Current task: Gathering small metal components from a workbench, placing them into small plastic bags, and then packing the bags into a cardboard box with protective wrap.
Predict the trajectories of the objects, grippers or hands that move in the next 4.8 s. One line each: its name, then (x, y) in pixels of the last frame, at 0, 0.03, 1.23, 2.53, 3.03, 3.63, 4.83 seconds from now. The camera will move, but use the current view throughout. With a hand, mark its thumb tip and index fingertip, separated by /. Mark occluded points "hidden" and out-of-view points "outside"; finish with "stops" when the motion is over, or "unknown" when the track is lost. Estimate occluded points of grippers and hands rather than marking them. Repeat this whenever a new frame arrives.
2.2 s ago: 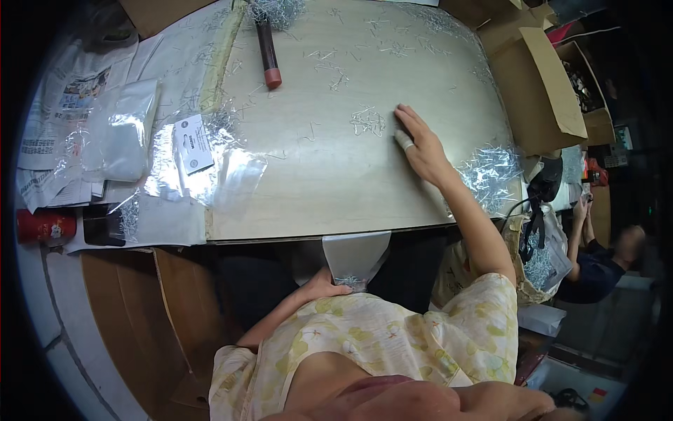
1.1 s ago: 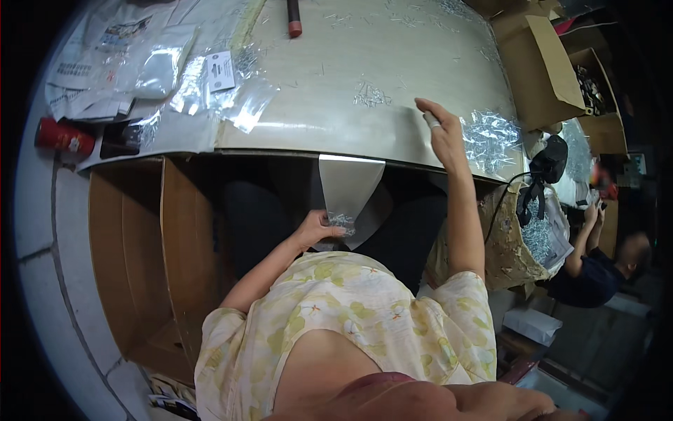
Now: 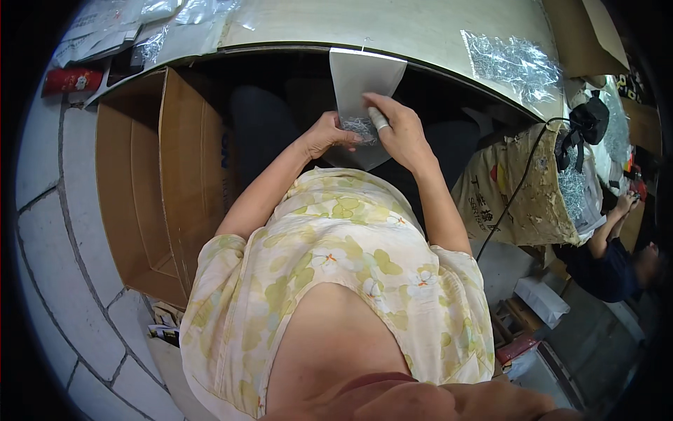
small clear plastic bag: (355, 134) (356, 133) (343, 146) (316, 88) (311, 89) (328, 91) (485, 47)
left hand: (360, 140)/(364, 126) (361, 139)/(363, 125) (348, 145)/(353, 141) (308, 84)/(320, 73) (305, 83)/(318, 71) (295, 68)/(339, 63) (296, 69)/(313, 63)
right hand: (370, 124)/(361, 110) (370, 122)/(362, 108) (346, 136)/(346, 128) (331, 113)/(324, 68) (337, 116)/(327, 71) (371, 78)/(370, 69) (485, 50)/(493, 24)

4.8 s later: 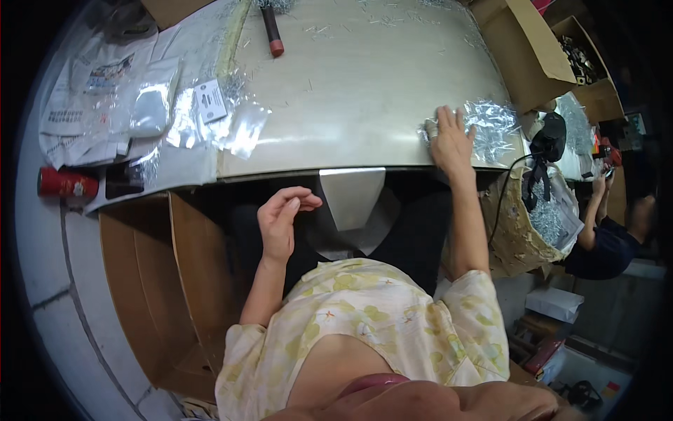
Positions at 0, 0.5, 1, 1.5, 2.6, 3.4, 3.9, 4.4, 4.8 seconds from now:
small clear plastic bag: (446, 137) (438, 136) (430, 136) stops
small clear plastic bag: (246, 132) (246, 132) (250, 126) (260, 161) (340, 234) (346, 231) stops
small bunch of metal hooks: hidden hidden (346, 57) (329, 85) (342, 116) stops
left hand: (295, 201)/(307, 192) (244, 171)/(248, 160) (270, 153)/(252, 130) (270, 171)/(269, 168) (338, 226)/(333, 207) (343, 224)/(341, 217) (342, 230)/(342, 221) stops
right hand: (444, 131)/(447, 103) (416, 3)/(430, 4) (323, 58)/(322, 39) (315, 82)/(311, 64) (399, 122)/(395, 116) (385, 49)/(383, 40) (403, 71)/(401, 68) (378, 74)/(376, 71) (369, 45)/(370, 43)

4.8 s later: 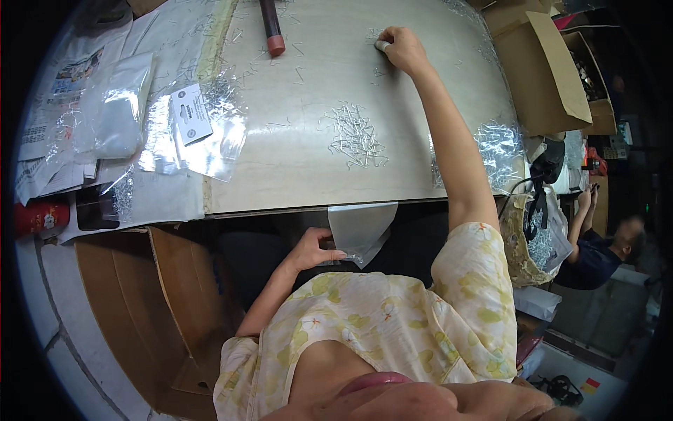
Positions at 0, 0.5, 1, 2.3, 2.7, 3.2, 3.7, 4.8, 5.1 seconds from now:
small bunch of metal hooks: (355, 136) (355, 136) (355, 136) (349, 165) (361, 269) (354, 260) hidden hidden hidden
left hand: (344, 256)/(344, 243) (342, 250)/(343, 239) (335, 243)/(335, 233) (337, 241)/(348, 236) (312, 222)/(346, 234) (350, 266)/(354, 245) (347, 259)/(350, 243) stops
right hand: (381, 44)/(381, 42) (417, 88)/(412, 87) (581, 223)/(584, 210) (323, 160)/(313, 130) (386, 224)/(371, 211) (366, 267)/(350, 257) (293, 139)/(271, 125) (392, 135)/(385, 115) (342, 150)/(339, 118)

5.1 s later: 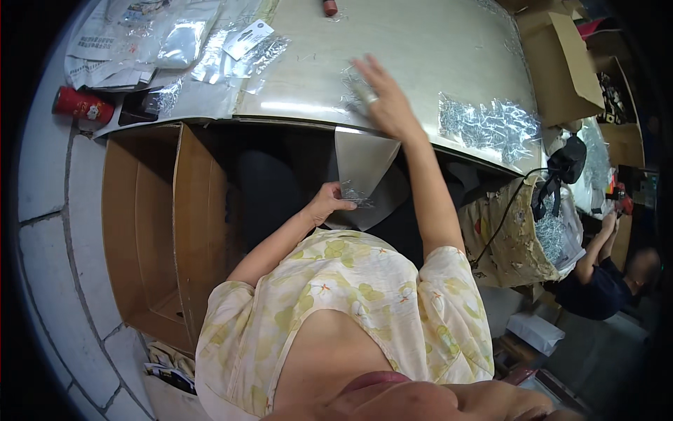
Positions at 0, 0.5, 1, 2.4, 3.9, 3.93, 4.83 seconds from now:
small clear plastic bag: (354, 198) (352, 200) (356, 208) (348, 215) (449, 123) (450, 121) (450, 108)
hand rake with dark red-tipped handle: (329, 6) (329, 6) (329, 6) (329, 6) (329, 6) (329, 6) outside
small bunch of metal hooks: (360, 93) (357, 191) (353, 198) hidden hidden hidden hidden
left hand: (354, 206)/(359, 192) (346, 211)/(357, 191) (353, 209)/(357, 192) (348, 187)/(354, 197) (328, 182)/(339, 178) (327, 182)/(339, 178) (285, 159)/(290, 151)
right hand: (359, 87)/(360, 63) (400, 169)/(384, 152) (366, 200)/(353, 184) (381, 172)/(375, 164) (453, 108)/(461, 107) (455, 109)/(464, 106) (333, 6)/outside

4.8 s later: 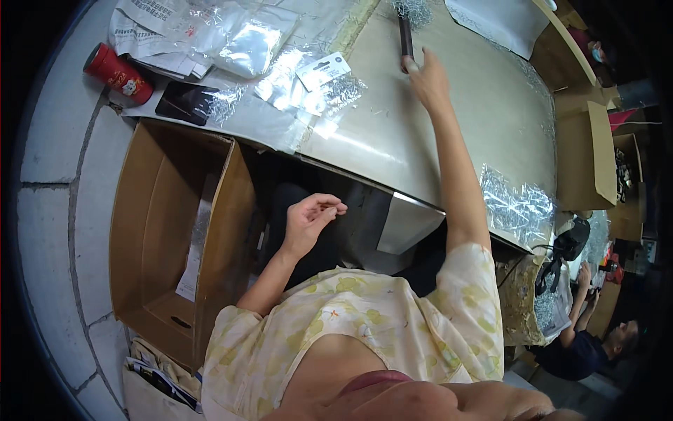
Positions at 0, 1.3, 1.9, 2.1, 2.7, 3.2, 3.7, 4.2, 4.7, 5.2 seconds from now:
small clear plastic bag: (331, 114) (338, 152) (375, 152) (372, 150) (370, 153) (374, 153) (376, 153) (378, 157) (380, 152) (386, 150)
hand rake with dark red-tipped handle: (406, 37) (488, 103) (502, 110) (506, 113) (495, 109) (486, 102) (488, 97) (527, 87) (536, 114) (535, 124)
tangled clump of metal hooks: (413, 11) (475, 76) (484, 82) (481, 94) (455, 74) (447, 79) stops
left hand: (335, 211)/(341, 203) (329, 163)/(331, 155) (367, 135)/(361, 141) (367, 135)/(360, 142) (366, 137)/(359, 145) (367, 137)/(360, 143) (367, 138)/(359, 146) (366, 141)/(358, 148) (367, 148)/(360, 151) (369, 152)/(363, 155)
right hand: (408, 63)/(423, 54) (489, 123)/(478, 122) (496, 136)/(487, 132) (498, 141)/(492, 145) (494, 133)/(480, 129) (482, 127)/(463, 119) (478, 124)/(470, 124) (514, 105)/(512, 110) (535, 137)/(539, 136) (447, 44)/(449, 43)

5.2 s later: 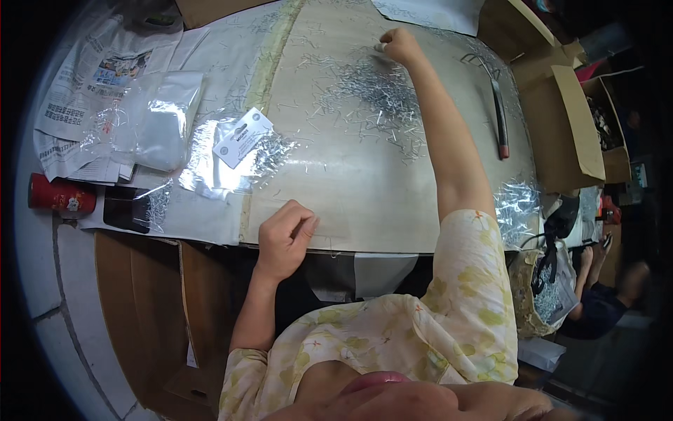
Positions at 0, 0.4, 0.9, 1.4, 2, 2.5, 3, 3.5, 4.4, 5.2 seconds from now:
small clear plastic bag: (326, 223) (323, 221) (314, 214) (317, 208) (315, 216) (321, 219) stops
tangled clump of metal hooks: (381, 91) (381, 91) (381, 91) (381, 91) (381, 96) (367, 149) (433, 99) (449, 65) (393, 78) (444, 70)
left hand: (312, 219)/(307, 224) (311, 217)/(306, 224) (298, 201)/(295, 208) (302, 194)/(298, 200) (298, 203)/(293, 211) (303, 206)/(299, 213) (307, 211)/(303, 216) (312, 211)/(307, 215) (311, 215)/(305, 219) (310, 215)/(304, 221)
right hand: (376, 46)/(378, 42) (381, 45)/(382, 41) (412, 128)/(411, 119) (578, 297)/(588, 292) (373, 87)/(383, 69) (369, 160)/(372, 136) (459, 83)/(429, 72) (457, 59)/(451, 50) (418, 72)/(416, 72) (455, 62)/(444, 63)

